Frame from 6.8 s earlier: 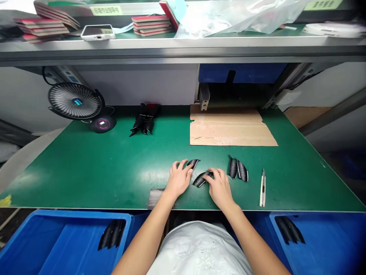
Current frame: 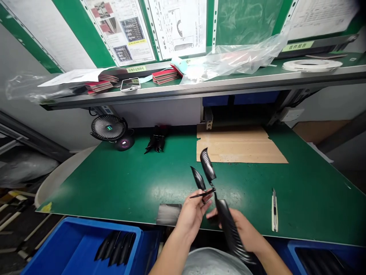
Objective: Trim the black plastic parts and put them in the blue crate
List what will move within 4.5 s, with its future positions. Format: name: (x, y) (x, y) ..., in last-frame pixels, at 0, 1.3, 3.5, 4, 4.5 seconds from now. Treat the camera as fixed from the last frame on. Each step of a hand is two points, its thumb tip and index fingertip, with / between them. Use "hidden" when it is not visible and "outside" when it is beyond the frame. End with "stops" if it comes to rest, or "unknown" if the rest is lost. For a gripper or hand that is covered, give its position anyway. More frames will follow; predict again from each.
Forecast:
curved black plastic part: (198, 178) (187, 172) hidden hidden (166, 216)
curved black plastic part: (208, 164) (215, 209) hidden hidden (192, 202)
curved black plastic part: (228, 225) (232, 176) hidden hidden (240, 183)
black plastic sprue: (206, 192) (204, 191) hidden (31, 220) hidden
left hand: (203, 192)/(203, 192) (194, 190)/(196, 192) unknown
right hand: (217, 222)/(208, 213) (233, 179)/(233, 176) unknown

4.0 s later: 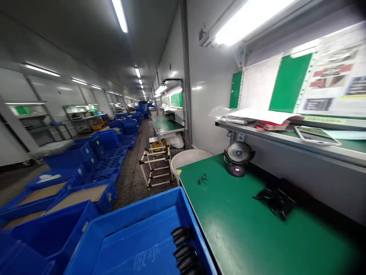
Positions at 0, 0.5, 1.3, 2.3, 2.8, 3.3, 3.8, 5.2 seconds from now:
left hand: outside/(287, 259) outside outside outside outside outside outside outside

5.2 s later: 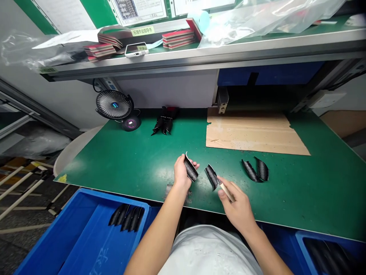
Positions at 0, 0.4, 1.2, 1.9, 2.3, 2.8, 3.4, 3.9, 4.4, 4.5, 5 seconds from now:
white utility knife: (226, 192) (209, 194) (210, 196) (221, 192) (220, 188) (238, 189) (209, 207) (207, 202) (209, 200) (208, 200) (220, 197)
curved black plastic part: (190, 168) (188, 177) (190, 182) (189, 167) (190, 165) stops
curved black plastic part: (212, 176) (212, 176) (212, 176) (211, 177) (209, 177) (199, 185) (186, 187) (185, 189) (187, 188) (186, 187) (193, 185)
left hand: (184, 155)/(186, 158) (181, 158)/(184, 161) (177, 162)/(184, 166) (188, 156)/(189, 161) (189, 160)/(190, 161) (190, 159)/(202, 165) (171, 158)/(182, 171) (172, 163)/(183, 177) (174, 163)/(183, 175) (172, 163)/(180, 173) (175, 159)/(186, 166)
right hand: (220, 191)/(217, 180) (218, 202)/(210, 190) (220, 204)/(214, 194) (221, 191)/(220, 188) (223, 188)/(219, 185) (233, 196)/(229, 174) (213, 213)/(204, 206) (213, 206)/(207, 208) (215, 208)/(209, 203) (217, 208)/(210, 201) (203, 195)/(202, 203)

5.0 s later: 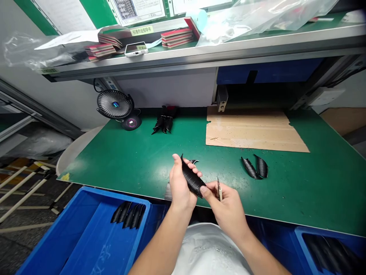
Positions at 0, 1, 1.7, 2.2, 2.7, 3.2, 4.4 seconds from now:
white utility knife: (220, 191) (247, 166) (233, 194) (218, 192) (214, 195) (216, 195) (231, 198)
curved black plastic part: (193, 179) (185, 163) stops
curved black plastic part: (249, 167) (245, 161) (216, 185) (199, 179) (200, 185) (201, 187) (199, 182)
left hand: (175, 155)/(186, 162) (202, 158)/(201, 155) (221, 167)/(227, 177) (178, 155)/(179, 174) (176, 159)/(179, 181) (180, 161)/(181, 182) (180, 156)/(180, 174)
right hand: (202, 190)/(202, 197) (250, 169)/(247, 162) (229, 192)/(218, 194) (223, 201)/(214, 189) (216, 198)/(208, 181) (218, 199)/(209, 186) (225, 204)/(225, 186)

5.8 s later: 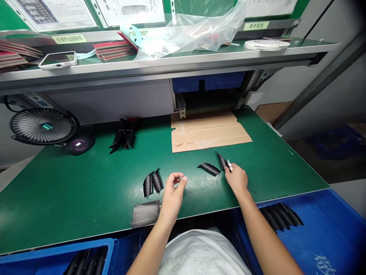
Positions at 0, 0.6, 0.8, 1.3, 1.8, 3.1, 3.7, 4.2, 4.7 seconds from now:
white utility knife: (230, 166) (191, 201) (187, 203) (186, 208) (189, 206) hidden (231, 190) stops
curved black plastic part: (148, 185) (148, 185) (148, 185) (148, 185) (148, 185) (147, 188) (150, 226) (144, 228) (143, 226)
curved black plastic part: (222, 162) (168, 195) (166, 203) (165, 211) (167, 209) (212, 174) stops
left hand: (188, 177)/(184, 176) (139, 179)/(143, 196) (131, 187)/(140, 204) (124, 201)/(139, 217) (128, 199)/(142, 216) (151, 196)/(158, 188) (148, 228)/(151, 223) (113, 210)/(116, 209) (114, 211)/(117, 210)
right hand: (227, 167)/(229, 166) (188, 205)/(182, 191) (181, 211)/(176, 194) (181, 214)/(174, 214) (186, 212)/(174, 208) unknown

